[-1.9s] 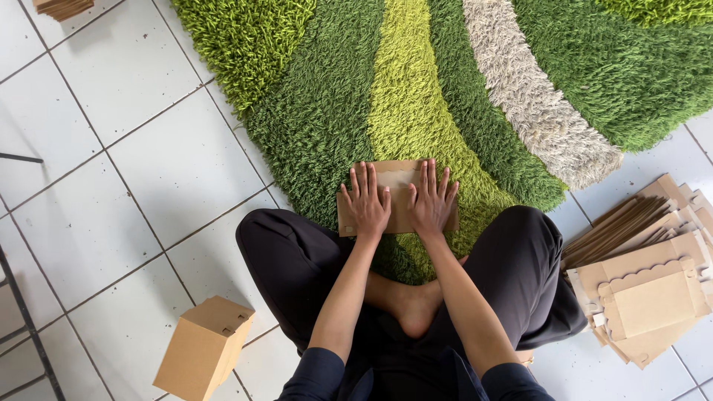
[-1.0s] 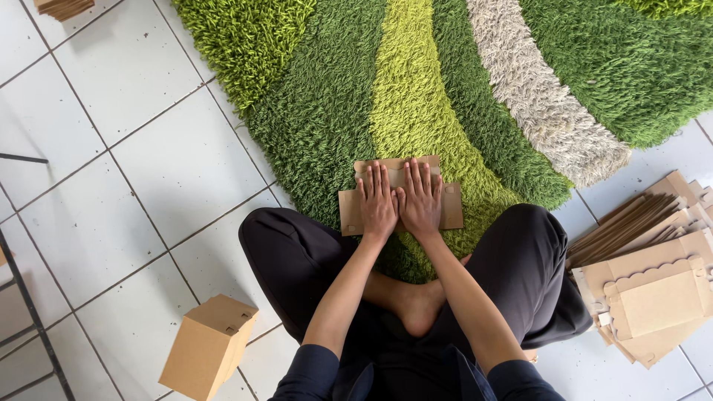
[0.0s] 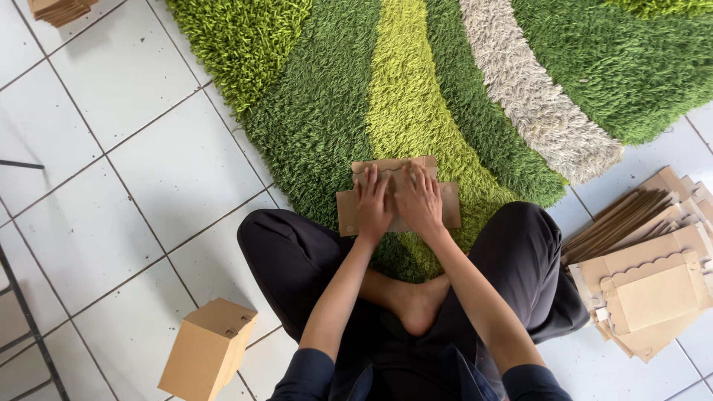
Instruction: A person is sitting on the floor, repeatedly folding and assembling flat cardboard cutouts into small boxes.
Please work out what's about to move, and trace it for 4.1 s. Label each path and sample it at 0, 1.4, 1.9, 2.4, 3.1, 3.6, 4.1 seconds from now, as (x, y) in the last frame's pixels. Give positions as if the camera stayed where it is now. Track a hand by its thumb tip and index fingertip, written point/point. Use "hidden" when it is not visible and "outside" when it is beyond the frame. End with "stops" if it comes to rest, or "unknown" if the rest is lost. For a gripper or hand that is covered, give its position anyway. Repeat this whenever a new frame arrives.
brown cardboard box cutout with scalloped lid: (396, 197) (402, 174) (401, 173) (403, 174) (403, 171) (408, 174) (409, 170)
left hand: (386, 191)/(386, 169) (340, 205)/(338, 196) (353, 210)/(347, 205) (355, 212)/(357, 220) (354, 207)/(356, 218) (358, 208)/(357, 202) (379, 208)/(369, 199)
right hand: (394, 196)/(403, 168) (417, 227)/(416, 223) (446, 219)/(455, 210) (441, 215)/(441, 204) (418, 245)/(420, 204) (444, 196)/(445, 202) (437, 199)/(445, 200)

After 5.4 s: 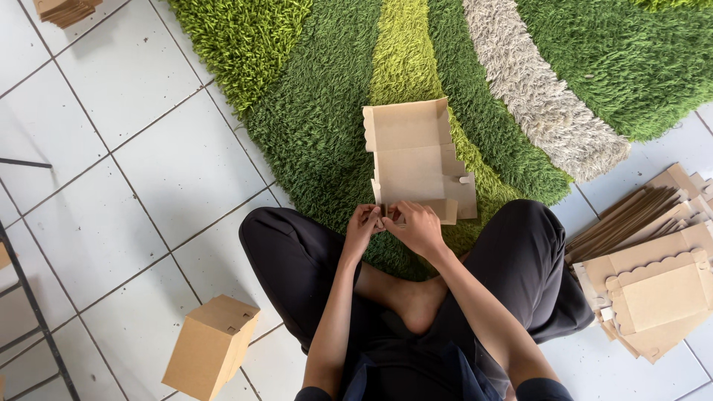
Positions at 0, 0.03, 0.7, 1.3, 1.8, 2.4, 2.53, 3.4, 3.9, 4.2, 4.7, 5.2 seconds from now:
left hand: (376, 210)/(380, 210) (376, 210)/(380, 210) (384, 219)/(386, 223) (389, 218)/(388, 226) (389, 217)/(385, 225) (388, 216)/(387, 225) (389, 216)/(387, 224) (392, 219)/(385, 221) (376, 224)/(373, 221) (367, 220)/(363, 215) (442, 239)/(448, 224) (432, 225)/(424, 218)
right hand: (382, 219)/(391, 214) (383, 218)/(392, 214) (390, 212)/(395, 213) (392, 217)/(396, 217) (392, 217)/(394, 218) (392, 215)/(398, 219) (392, 215)/(398, 219) (395, 215)/(399, 223) (434, 197)/(432, 194) (450, 211)/(460, 200) (451, 220)/(462, 208) (441, 221)/(440, 232)

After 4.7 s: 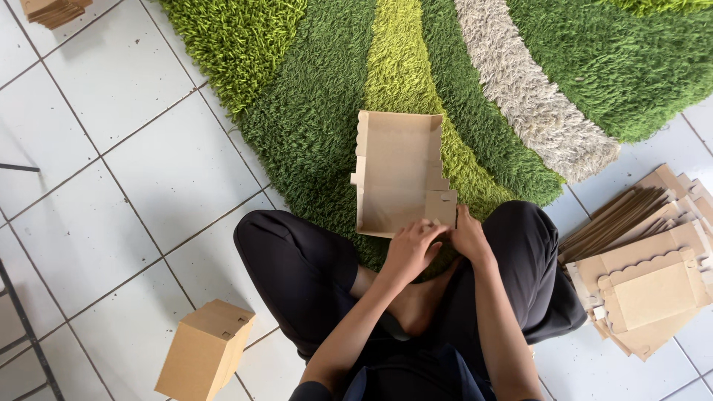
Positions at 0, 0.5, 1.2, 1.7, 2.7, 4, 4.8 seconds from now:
left hand: (438, 241)/(444, 226) (428, 227)/(420, 221) (426, 223)/(417, 230) (424, 229)/(420, 230) stops
right hand: (446, 223)/(457, 211) (437, 224)/(435, 234) (429, 227)/(431, 226) (429, 226)/(431, 228) (424, 228)/(424, 236) (425, 228)/(428, 233) (426, 224)/(429, 233)

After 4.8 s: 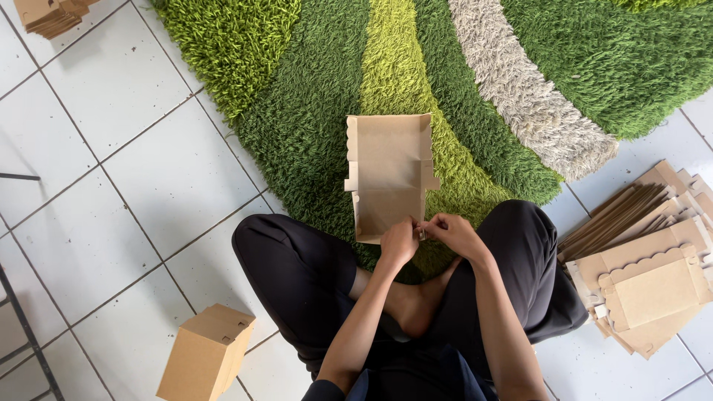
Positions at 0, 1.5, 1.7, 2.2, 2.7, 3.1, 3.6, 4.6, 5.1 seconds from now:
brown cardboard box cutout with scalloped lid: (390, 183) (398, 191) (394, 194) (396, 205) (394, 209) (394, 212) (398, 207) (386, 206) (388, 206)
left hand: (417, 229)/(416, 229) (365, 222)/(371, 190) (368, 213)/(362, 186) (370, 201)/(364, 192) (358, 198)/(357, 199) (376, 203)/(374, 192) (368, 213)/(373, 206) (423, 200)/(408, 208) (417, 207)/(414, 218)
right hand: (422, 223)/(426, 232) (425, 214)/(428, 204) (420, 210)/(426, 207) (429, 212)/(432, 198) (429, 202)/(430, 216) (419, 205)/(415, 186) (424, 208)/(432, 201) (426, 211)/(423, 202) (424, 210)/(421, 215)

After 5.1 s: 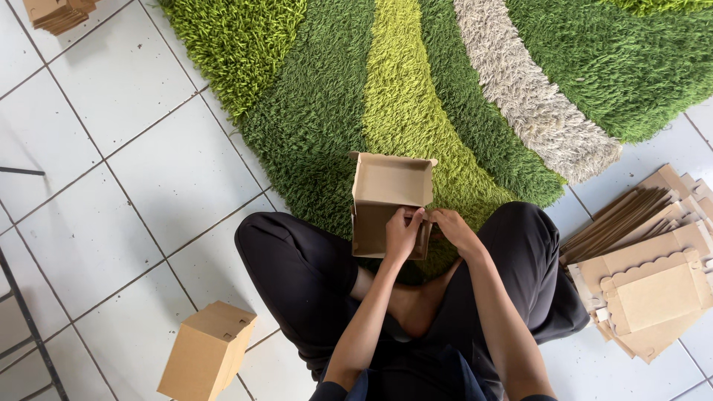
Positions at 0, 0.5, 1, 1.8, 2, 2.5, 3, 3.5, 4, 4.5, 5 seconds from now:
brown cardboard box cutout with scalloped lid: (391, 206) (391, 206) (389, 206) (389, 209) (391, 210) (389, 209) (389, 211) (389, 210) (411, 196) (405, 202) (428, 209)
left hand: (420, 207)/(417, 218) (418, 208)/(416, 218) (419, 207)/(414, 216) (418, 217)/(420, 216) (421, 218)/(420, 218) (416, 217)/(416, 219) (421, 217)/(420, 216) (414, 223)/(406, 219) (355, 213)/(344, 197) (377, 214)/(373, 202) (389, 216)/(397, 212)
right hand: (427, 210)/(424, 215) (429, 212)/(429, 214) (425, 215)/(426, 218) (423, 221)/(424, 226) (426, 221)/(426, 226) (424, 216)/(427, 222) (421, 214)/(426, 222) (418, 217)/(424, 214) (444, 207)/(448, 201) (432, 204)/(431, 200) (389, 218)/(401, 229)

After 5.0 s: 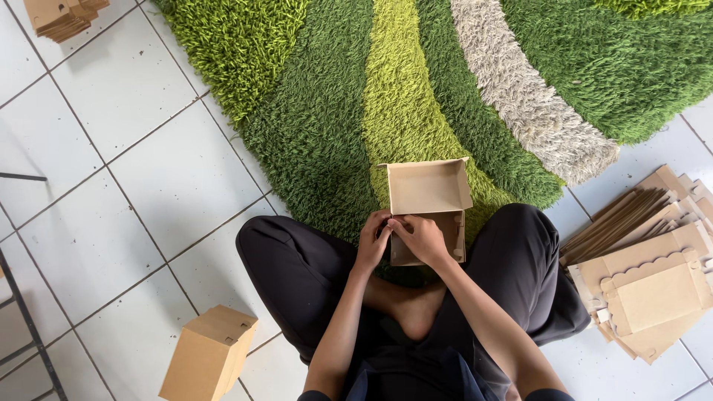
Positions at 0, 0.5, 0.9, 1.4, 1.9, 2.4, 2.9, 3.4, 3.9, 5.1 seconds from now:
left hand: (389, 219)/(396, 215) (394, 226)/(393, 209) (383, 222)/(386, 222) (385, 221)/(388, 229) (383, 222)/(386, 231) (390, 224)/(386, 213) (390, 224)/(388, 211) (389, 224)/(389, 218) (389, 219)/(390, 231) (391, 218)/(387, 233)

